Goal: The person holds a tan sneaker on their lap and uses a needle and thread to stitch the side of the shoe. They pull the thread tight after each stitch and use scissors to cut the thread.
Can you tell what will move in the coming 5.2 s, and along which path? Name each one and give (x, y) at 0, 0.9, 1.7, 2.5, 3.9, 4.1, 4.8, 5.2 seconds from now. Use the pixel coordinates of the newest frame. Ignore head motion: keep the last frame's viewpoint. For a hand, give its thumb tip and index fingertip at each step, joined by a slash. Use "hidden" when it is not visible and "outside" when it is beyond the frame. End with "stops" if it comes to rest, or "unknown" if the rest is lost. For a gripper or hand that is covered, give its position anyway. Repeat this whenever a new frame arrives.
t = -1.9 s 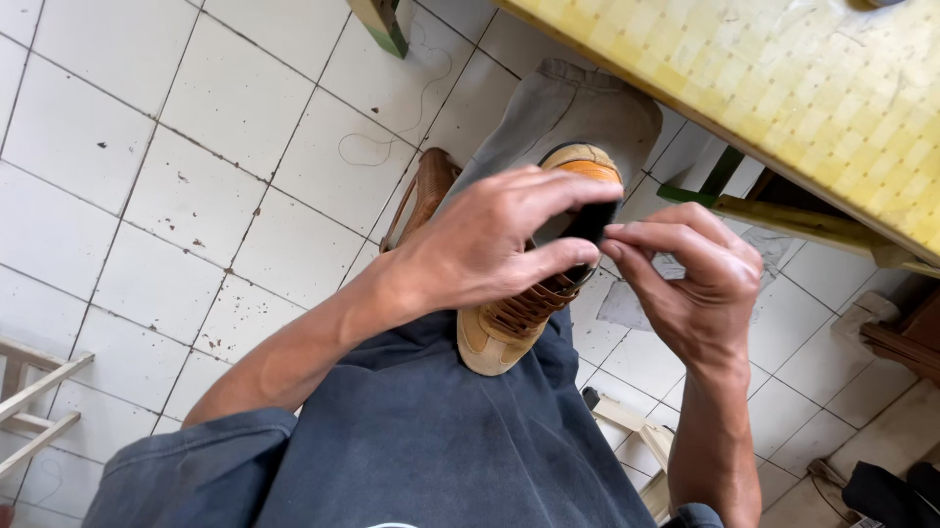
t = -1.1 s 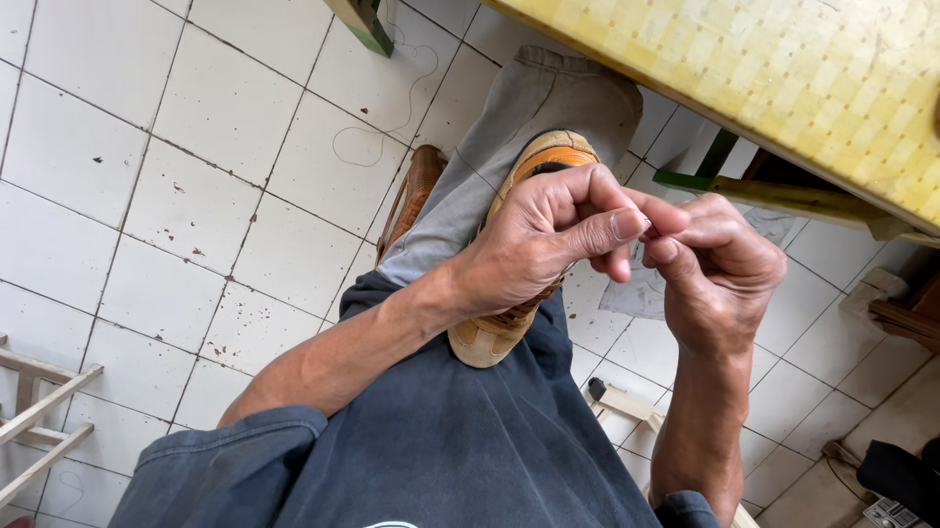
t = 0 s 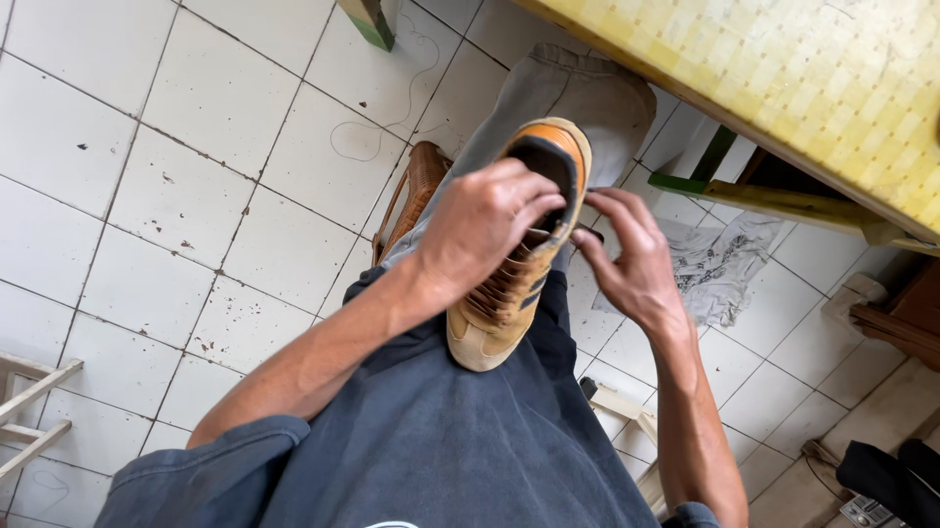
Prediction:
tan sneaker with black stripes: (523, 252) (503, 250) (502, 247) (489, 242) (495, 247) (498, 246) (491, 243) (492, 242)
stitching awl with dark handle: (587, 233) (557, 250) (556, 249) (547, 241) (544, 238) (557, 241) (588, 269) (582, 266)
left hand: (559, 195)/(557, 194) (498, 219)/(523, 219) (481, 224)/(482, 221) (496, 232)/(471, 231) (508, 227)/(482, 231) stops
right hand: (574, 227)/(584, 193) (541, 254)/(553, 239) (540, 248)/(548, 235) (542, 249)/(546, 238) (553, 246)/(567, 255) (562, 241)/(557, 247) (559, 266)/(569, 246) (553, 259)/(561, 236)

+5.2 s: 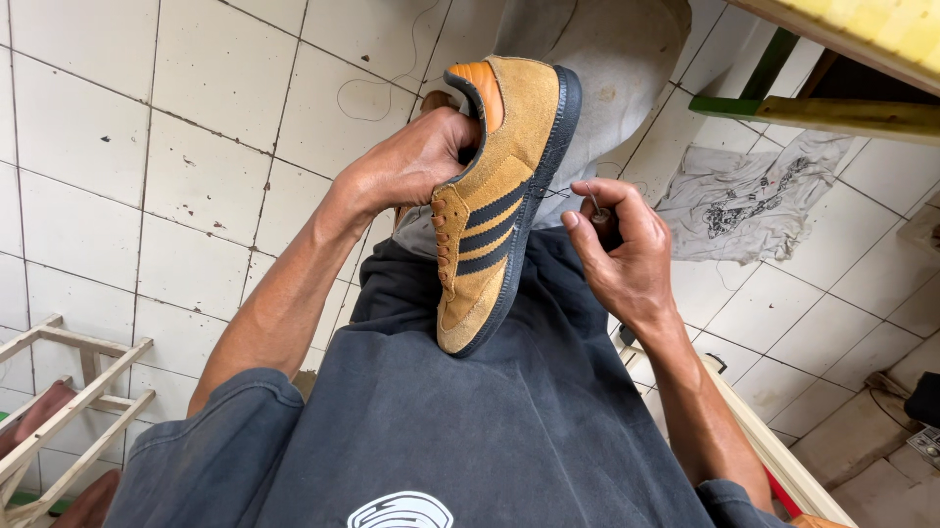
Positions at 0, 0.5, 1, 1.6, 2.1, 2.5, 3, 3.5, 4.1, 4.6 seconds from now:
tan sneaker with black stripes: (501, 202) (500, 202) (491, 197) (491, 197) (501, 197) (527, 217) (518, 208) (523, 207) (509, 222) (509, 222)
stitching awl with dark handle: (602, 221) (591, 210) (584, 226) (543, 203) (545, 204) (578, 227) (560, 214) (606, 229) (600, 236) (600, 236)
thin dark thread: (561, 192) (563, 186) (563, 186) (566, 185) (573, 182) (576, 184) (580, 186) (609, 169) (671, 135) (594, 123)
left hand: (512, 186)/(489, 185) (511, 187)/(486, 185) (463, 125)/(460, 135) (480, 127)/(474, 138) (517, 171)/(527, 165) (510, 191)/(539, 181) (503, 191)/(526, 180) (524, 124)/(529, 113) (613, 153)/(635, 151) (475, 100)/(472, 110)
right hand: (569, 216)/(576, 189) (563, 194)/(559, 194) (562, 227)/(560, 197) (547, 228)/(537, 197) (550, 230)/(538, 202) (580, 243)/(577, 239) (562, 223)/(555, 226) (590, 224)/(616, 199) (595, 175)/(596, 184) (647, 134)/(654, 151)

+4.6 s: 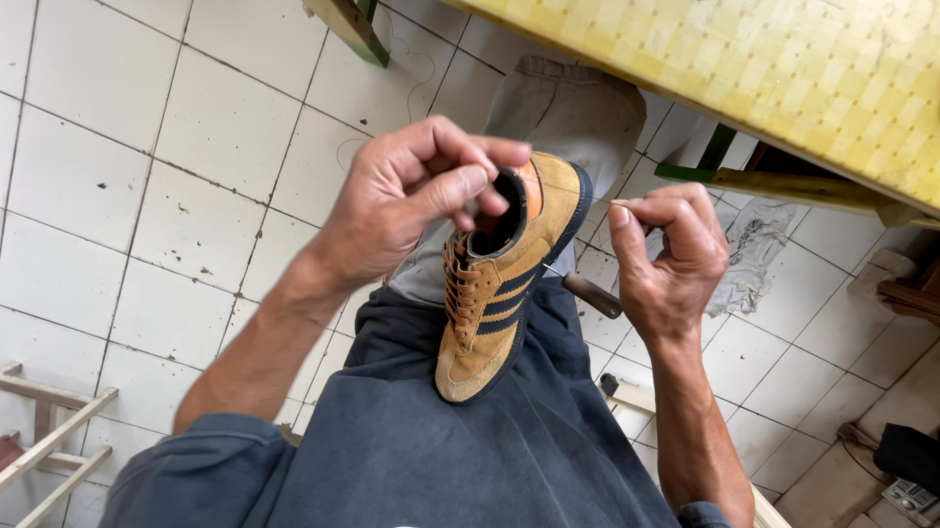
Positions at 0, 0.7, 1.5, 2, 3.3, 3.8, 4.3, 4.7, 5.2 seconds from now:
tan sneaker with black stripes: (508, 273) (508, 273) (517, 270) (516, 270) (507, 263) (502, 260) (502, 260) (496, 256) (509, 259)
stitching awl with dark handle: (589, 293) (589, 293) (566, 276) (564, 275) (638, 338) (612, 289) (574, 267) (557, 265) (560, 265)
thin dark thread: (576, 195) (552, 206) hidden hidden (600, 293) (578, 245) (573, 237) stops
left hand: (482, 177)/(480, 184) (492, 182)/(499, 192) (506, 243)/(525, 249) (499, 243)/(521, 253) (485, 229)/(497, 232) (435, 182)/(441, 169) (500, 223)/(490, 243) (491, 217)/(470, 241) (519, 244)/(479, 262)
right hand: (618, 203)/(624, 217) (588, 204)/(593, 217) (548, 281)/(563, 271) (550, 275)/(562, 272) (668, 312)/(641, 319) (592, 284)/(603, 250) (565, 280)/(557, 254) (550, 278)/(541, 254) (556, 285)/(552, 267)

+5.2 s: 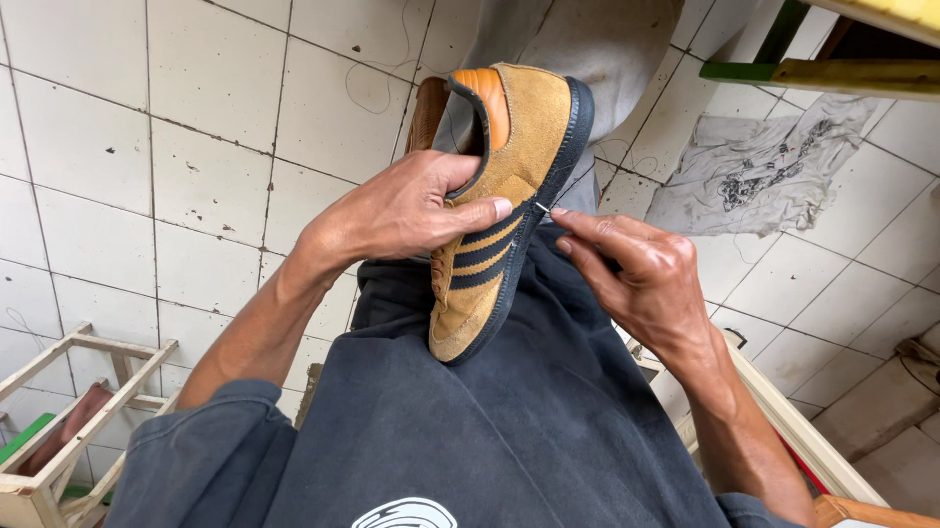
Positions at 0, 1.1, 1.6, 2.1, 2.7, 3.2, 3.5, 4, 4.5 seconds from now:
stitching awl with dark handle: (560, 219) (584, 228) (574, 226) (568, 223) (598, 230) (597, 227) (576, 230) (610, 252) (595, 236)
thin dark thread: (579, 180) hidden hidden hidden (572, 206) (568, 202) (560, 214) (580, 210) (574, 215)
left hand: (508, 197)/(461, 223) (435, 164)/(425, 175) (493, 172)/(517, 168) (498, 198)/(505, 213) (489, 190)/(509, 199) (482, 169)/(487, 188) (477, 170)/(475, 188) (478, 163)/(482, 183) (471, 158)/(493, 162)
right hand: (560, 240)/(554, 219) (561, 233)/(574, 218) (554, 238)/(567, 209) (548, 230)/(565, 205) (549, 228)/(586, 217) (608, 218)/(584, 226) (577, 227)/(562, 237) (618, 222)/(602, 237) (598, 227)/(578, 239)

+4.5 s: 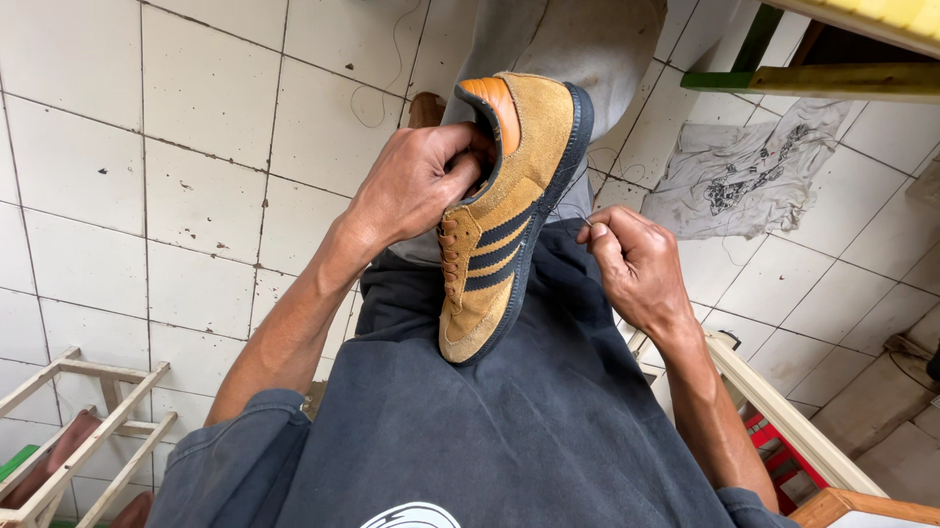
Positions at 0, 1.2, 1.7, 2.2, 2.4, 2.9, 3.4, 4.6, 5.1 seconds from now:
stitching awl with dark handle: (593, 232) (593, 241) hidden hidden hidden (610, 219) (647, 212) (628, 200) (613, 205)
thin dark thread: (573, 211) (564, 216) (649, 227) (698, 234) (704, 202) (560, 204) (589, 213) (562, 203) (561, 188)
left hand: (473, 158)/(494, 162) (475, 160)/(494, 160) (470, 159)/(488, 159) (473, 157)/(494, 155) (476, 159)/(497, 155) (468, 161)/(492, 154) (473, 162)/(496, 158) (463, 144)/(489, 148) (386, 154)/(398, 159)
right hand: (596, 222)/(578, 235) (576, 227)/(571, 235) unknown

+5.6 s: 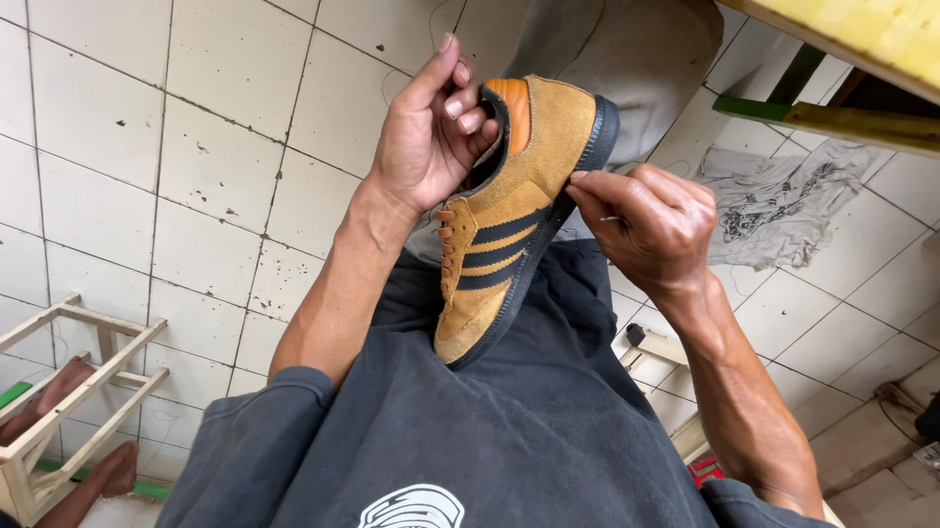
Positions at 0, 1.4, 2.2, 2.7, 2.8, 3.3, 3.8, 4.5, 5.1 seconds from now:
tan sneaker with black stripes: (517, 216) (518, 212) (530, 235) (532, 231) (530, 231) (540, 225) (540, 219) (553, 226) (551, 225)
stitching awl with dark handle: (614, 219) (619, 208) (599, 254) (600, 251) (598, 249) (598, 236) (589, 223) (626, 232) (626, 234)
left hand: (451, 39)/(460, 79) (524, 168)/(524, 192) (549, 238)/(542, 230) (546, 234)/(527, 230) (550, 232)/(530, 228) (549, 238)/(544, 236) (547, 219)/(520, 227) (504, 187)/(511, 133) (541, 197)/(533, 213)
right hand: (570, 180)/(583, 181) (587, 173)/(584, 182) (590, 274)/(591, 241) (592, 266)/(585, 236) (594, 266)/(587, 236) (599, 249)/(595, 245) (597, 227)/(587, 229) (617, 214)/(620, 220) (611, 216)/(610, 219)

